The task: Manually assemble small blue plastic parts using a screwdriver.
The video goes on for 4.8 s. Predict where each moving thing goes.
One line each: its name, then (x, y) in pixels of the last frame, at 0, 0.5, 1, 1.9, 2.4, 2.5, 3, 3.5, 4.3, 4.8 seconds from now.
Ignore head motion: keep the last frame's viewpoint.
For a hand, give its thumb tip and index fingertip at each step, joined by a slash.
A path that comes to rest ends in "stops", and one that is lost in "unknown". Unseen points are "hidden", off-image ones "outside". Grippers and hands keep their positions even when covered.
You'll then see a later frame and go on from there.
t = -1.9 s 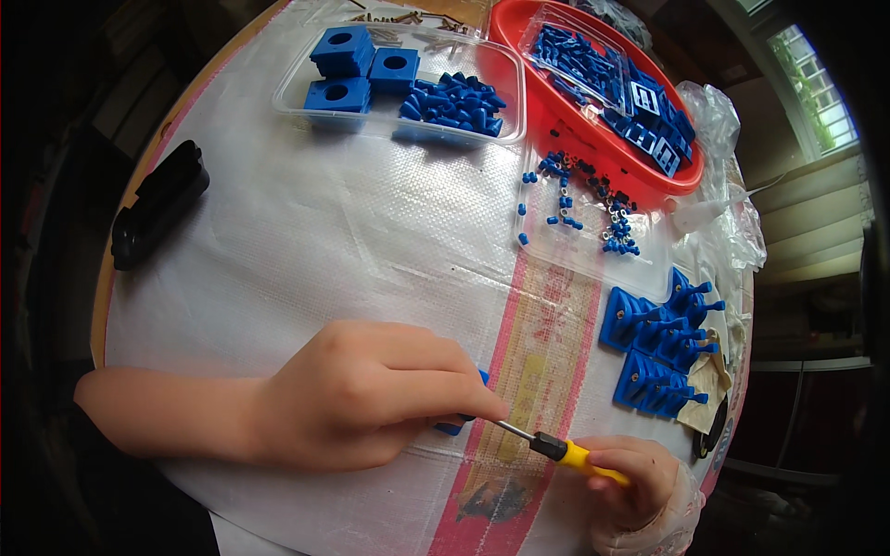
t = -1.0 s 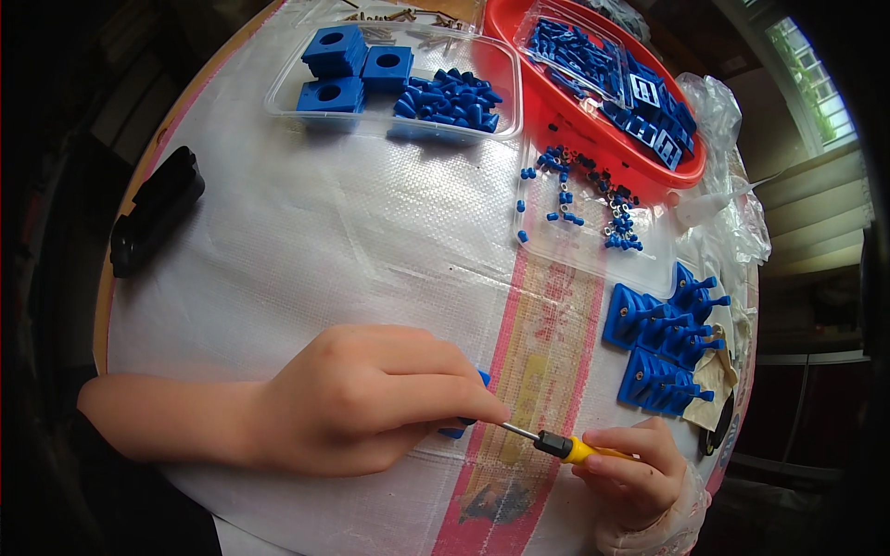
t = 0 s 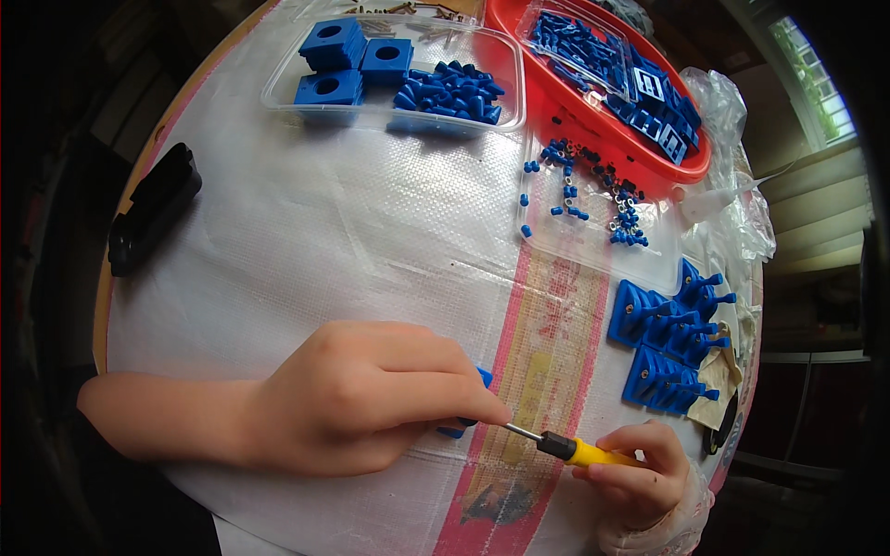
right hand: (590, 474)/(587, 460) (585, 486)/(603, 461) (581, 480)/(593, 448) (590, 478)/(582, 455) (603, 472)/(584, 456) (604, 473)/(583, 459) (604, 477)/(583, 459) (577, 490)/(609, 455) (584, 480)/(590, 468) (583, 484)/(579, 471)

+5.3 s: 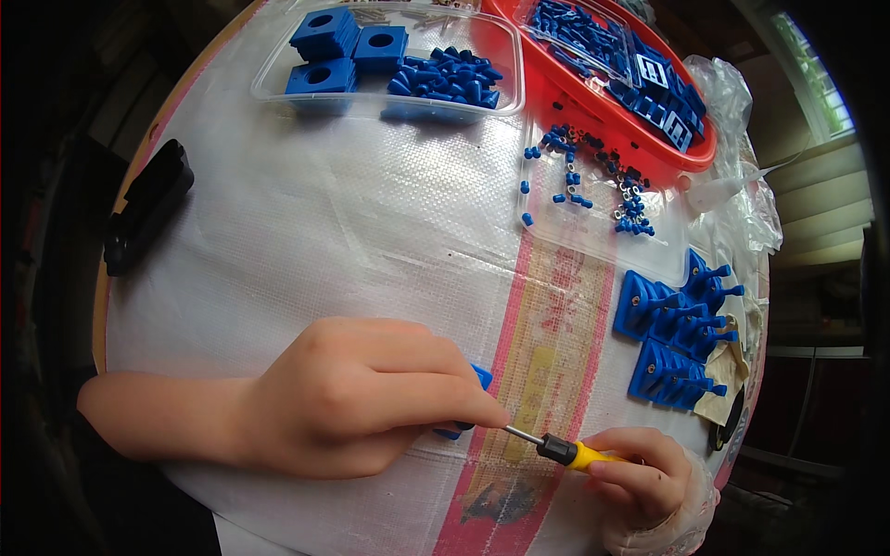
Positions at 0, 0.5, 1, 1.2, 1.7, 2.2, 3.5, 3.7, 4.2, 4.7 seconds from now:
right hand: (586, 480)/(586, 461) (592, 477)/(593, 456) (591, 472)/(592, 458) (589, 478)/(590, 458) (589, 479)/(594, 462) (594, 479)/(589, 458) (605, 479)/(586, 457) (606, 477)/(586, 458) (607, 476)/(585, 465) (596, 485)/(581, 469)

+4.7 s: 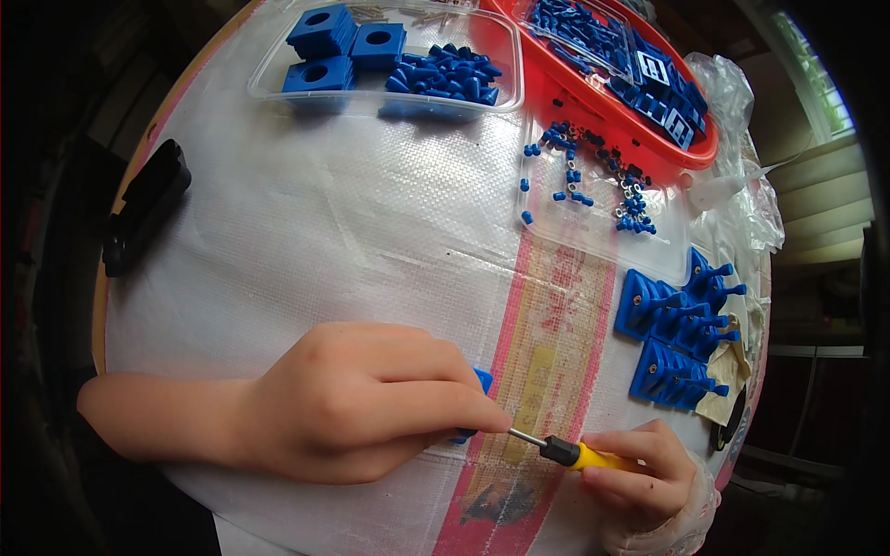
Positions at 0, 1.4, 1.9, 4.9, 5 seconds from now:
right hand: (596, 486)/(581, 470) (593, 480)/(613, 471) (584, 490)/(596, 480) (600, 478)/(623, 456) (598, 483)/(618, 475)

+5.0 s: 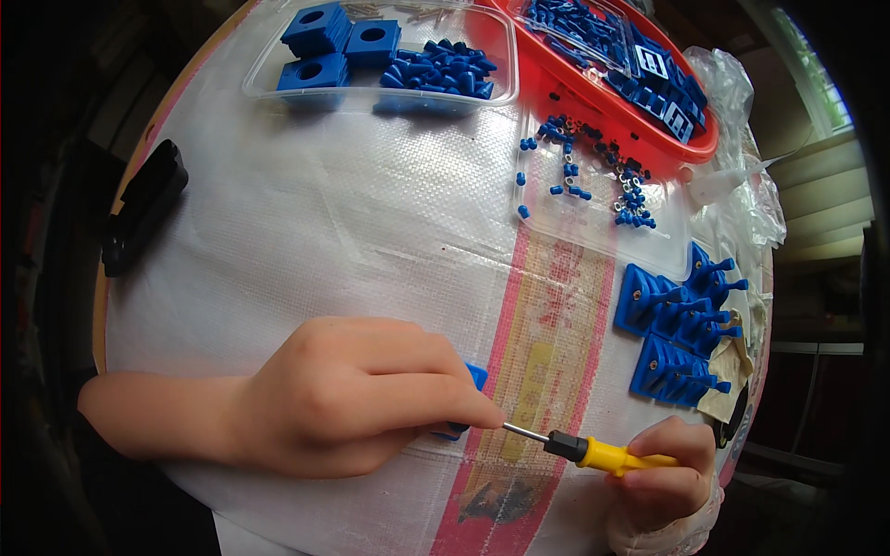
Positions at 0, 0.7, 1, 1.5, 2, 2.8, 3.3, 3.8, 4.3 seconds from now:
right hand: (597, 481)/(617, 473) (589, 485)/(608, 488) (596, 476)/(612, 462) (590, 480)/(596, 493) (592, 486)/(601, 489) (599, 486)/(591, 494) (584, 481)/(607, 476) (585, 483)/(601, 467) (572, 498)/(606, 473)

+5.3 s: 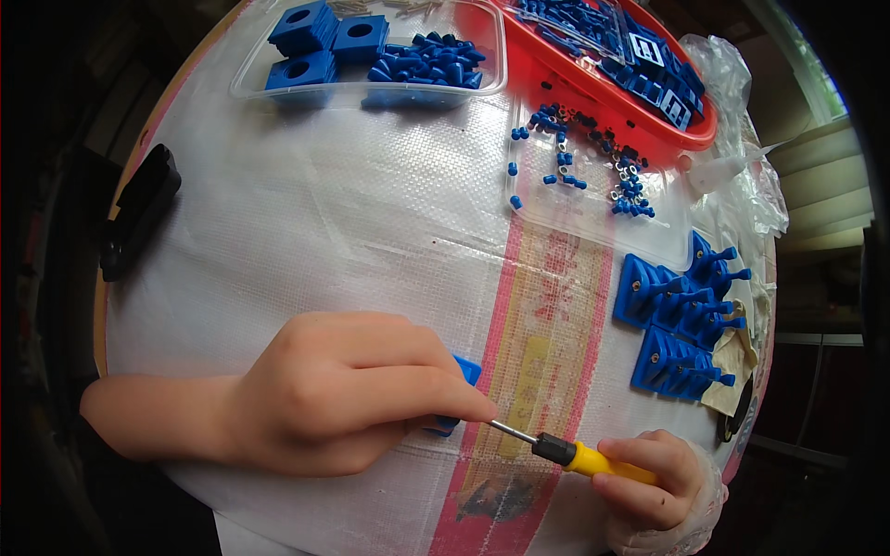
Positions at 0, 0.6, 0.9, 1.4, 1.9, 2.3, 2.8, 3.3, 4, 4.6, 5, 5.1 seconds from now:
right hand: (594, 483)/(594, 483) (595, 485)/(589, 486) (603, 484)/(589, 468) (590, 482)/(588, 484) (597, 473)/(579, 491) (606, 480)/(585, 478) (595, 488)/(579, 479) (591, 479)/(579, 458) (600, 477)/(585, 462) (580, 485)/(579, 457) (590, 483)/(576, 471) (583, 480)/(576, 457)

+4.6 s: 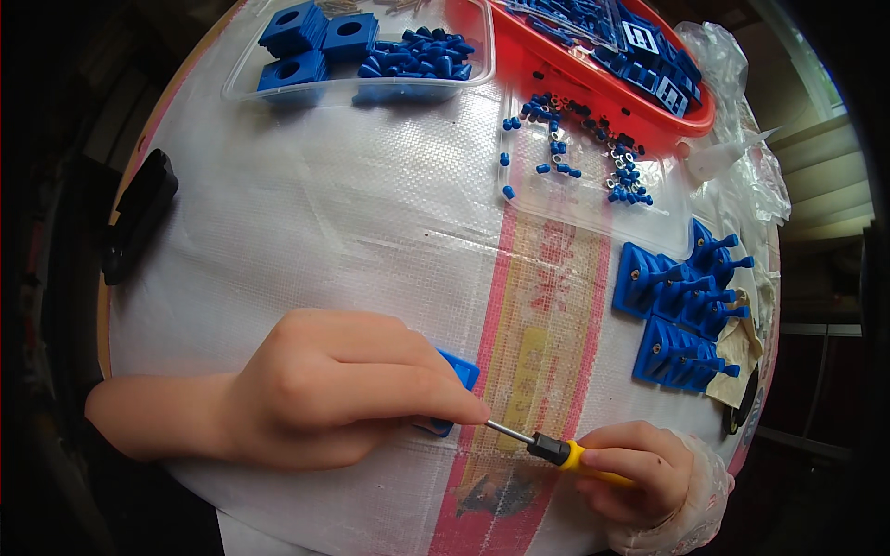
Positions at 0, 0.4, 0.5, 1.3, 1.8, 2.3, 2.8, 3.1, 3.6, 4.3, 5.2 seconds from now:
yellow and black screwdriver: (549, 449) (550, 448) (550, 445) (552, 444) (551, 446) (550, 451) (554, 443) (567, 433) (574, 429) (557, 441) (562, 426)
blue plastic base assembly: (444, 392) (445, 392) (445, 392) (444, 392) (443, 392) (444, 391) (444, 392) (442, 367) (444, 361) (448, 337) (456, 353)
right hand: (581, 480)/(580, 451) (592, 478)/(576, 465) (585, 475)/(576, 451) (585, 472)/(585, 435) (589, 475)/(581, 450) (593, 481)/(577, 472) (594, 465)/(579, 455) (603, 460)/(606, 433) (603, 459)/(611, 429) (594, 468)/(592, 448) (597, 463)/(588, 444)

